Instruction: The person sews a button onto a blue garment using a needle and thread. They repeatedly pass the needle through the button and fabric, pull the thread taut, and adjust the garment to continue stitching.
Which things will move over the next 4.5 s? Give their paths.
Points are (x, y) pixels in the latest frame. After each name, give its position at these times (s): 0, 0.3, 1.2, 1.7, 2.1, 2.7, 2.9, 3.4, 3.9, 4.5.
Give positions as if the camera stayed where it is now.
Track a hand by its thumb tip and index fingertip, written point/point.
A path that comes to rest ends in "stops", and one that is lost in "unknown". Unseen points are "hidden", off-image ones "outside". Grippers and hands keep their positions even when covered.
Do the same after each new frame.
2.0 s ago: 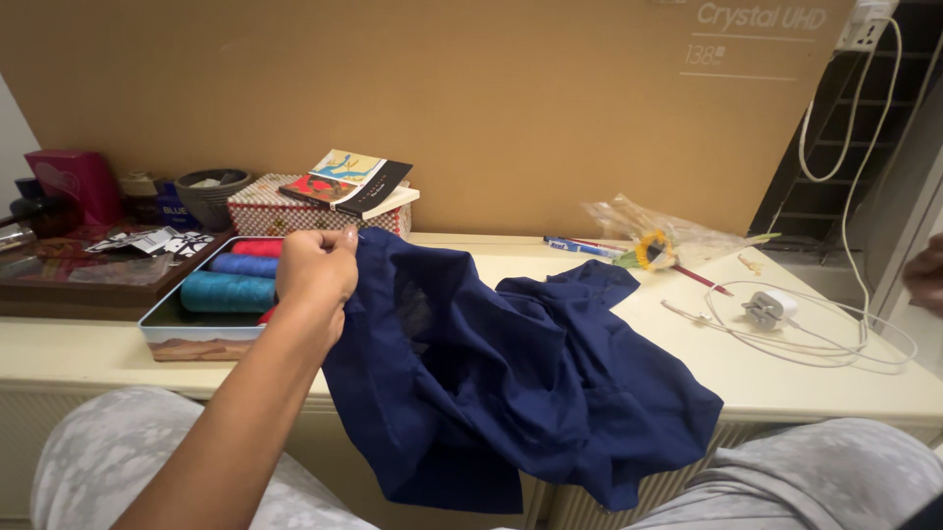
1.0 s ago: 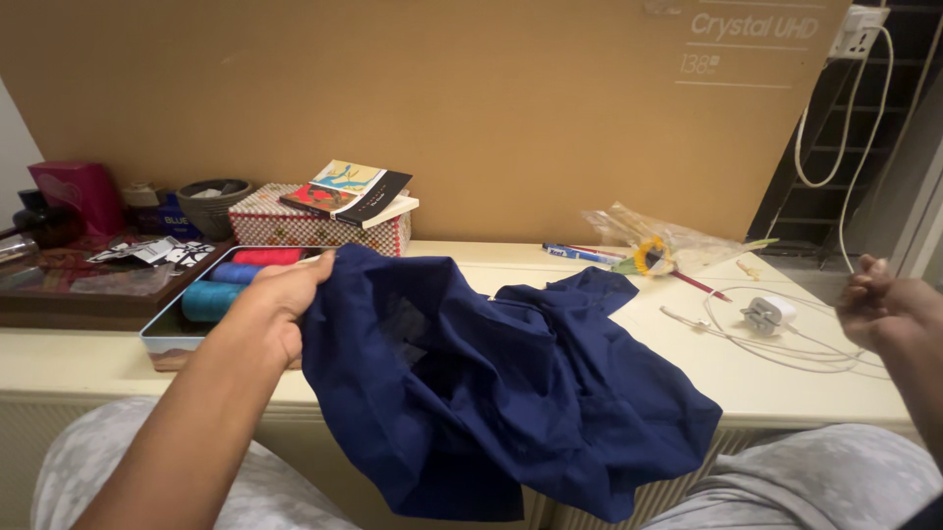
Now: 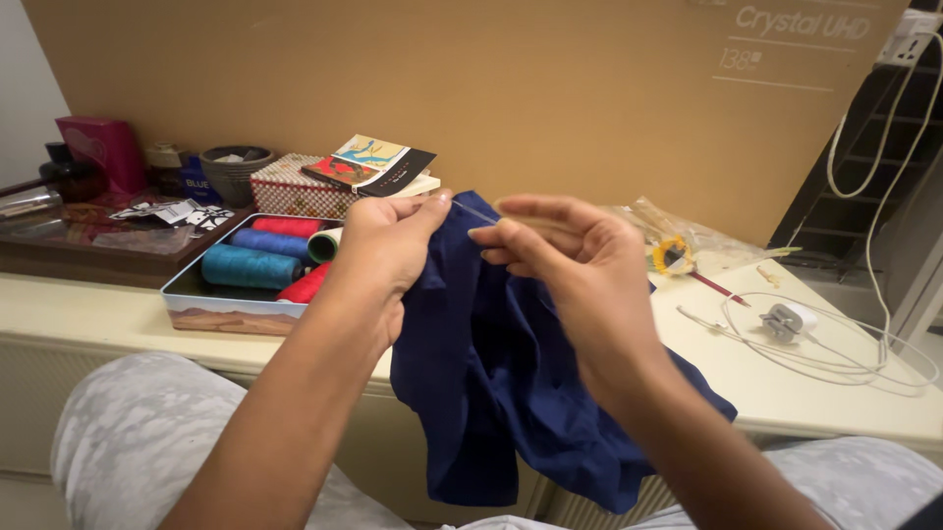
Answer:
navy blue garment: (516, 361) (516, 363) (517, 367) (523, 373) (526, 373) (533, 375) (534, 372) (543, 371) (544, 371) (534, 370)
threaded sewing needle: (474, 212) (477, 214) (493, 229) (510, 234) (512, 237) (515, 224) (527, 212) (534, 211) (536, 213) (524, 226)
left hand: (442, 193)/(459, 203) (448, 192)/(461, 200) (475, 205)/(480, 200) (482, 212)/(469, 189) (486, 220)/(496, 213) (492, 230)/(487, 221) (506, 226)/(512, 220) (522, 244)/(514, 206) (513, 241)/(520, 195) (506, 220)/(502, 206)
right hand: (510, 225)/(503, 208) (503, 230)/(497, 226) (508, 247)/(508, 241) (516, 253)/(536, 201) (523, 250)/(547, 174) (523, 246)/(531, 229) (534, 234)/(543, 221) (551, 224)/(558, 213) (561, 234)/(563, 210) (538, 247)/(534, 239)

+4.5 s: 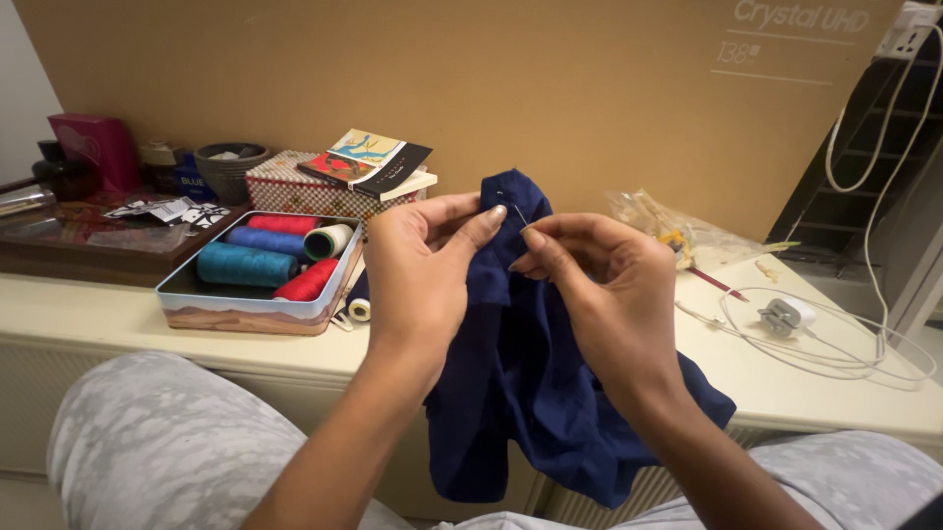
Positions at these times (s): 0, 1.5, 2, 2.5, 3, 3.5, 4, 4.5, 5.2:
navy blue garment: (530, 361) (553, 367) (561, 368) (559, 368) (564, 370) (565, 373) (569, 373) stops
threaded sewing needle: (522, 216) (563, 217) (581, 214) (584, 216) (590, 215) (597, 215) (604, 214) (616, 217) (618, 226)
left hand: (503, 210)/(499, 196) (540, 218)/(540, 194) (564, 221)/(566, 191) (569, 224)/(565, 194) (581, 220)/(574, 195) (581, 222)/(570, 196) (578, 214)/(569, 195) (598, 220)/(583, 200) (600, 222)/(589, 199)
right hand: (535, 238)/(531, 230) (570, 232)/(569, 212) (575, 218)/(572, 212) (569, 216)/(565, 219) (566, 221)/(564, 189) (567, 219)/(573, 190) (574, 218)/(583, 208) (585, 211)/(592, 208) (577, 225)/(583, 200)

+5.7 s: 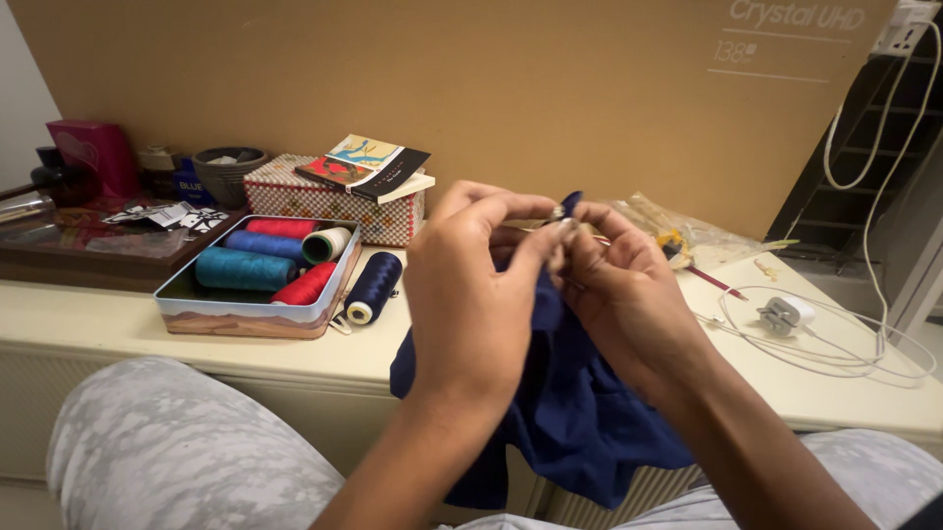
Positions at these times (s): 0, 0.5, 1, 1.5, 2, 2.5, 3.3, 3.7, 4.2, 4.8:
navy blue garment: (563, 380) (541, 379) (541, 382) (534, 381) (533, 383) (536, 382) (540, 359) (538, 327) (528, 229) (530, 279)
threaded sewing needle: (567, 224) (526, 249) (541, 250) (526, 248) (509, 242) (513, 243) (517, 200) hidden hidden hidden
left hand: (561, 227)/(551, 212) (515, 242)/(511, 227) (536, 247)/(528, 238) (517, 252)/(509, 247) (513, 250)/(503, 245) (517, 250)/(504, 243) (513, 210)/(501, 207) (505, 162)/(500, 158) outside (504, 184)/(507, 178)
right hand: (573, 236)/(565, 215) (529, 275)/(542, 219) (539, 262)/(549, 215) (538, 260)/(532, 230) (518, 243)/(530, 235) (518, 237)/(529, 232) (524, 182)/(523, 186) (537, 144)/(533, 146) outside (514, 179)/(517, 183)

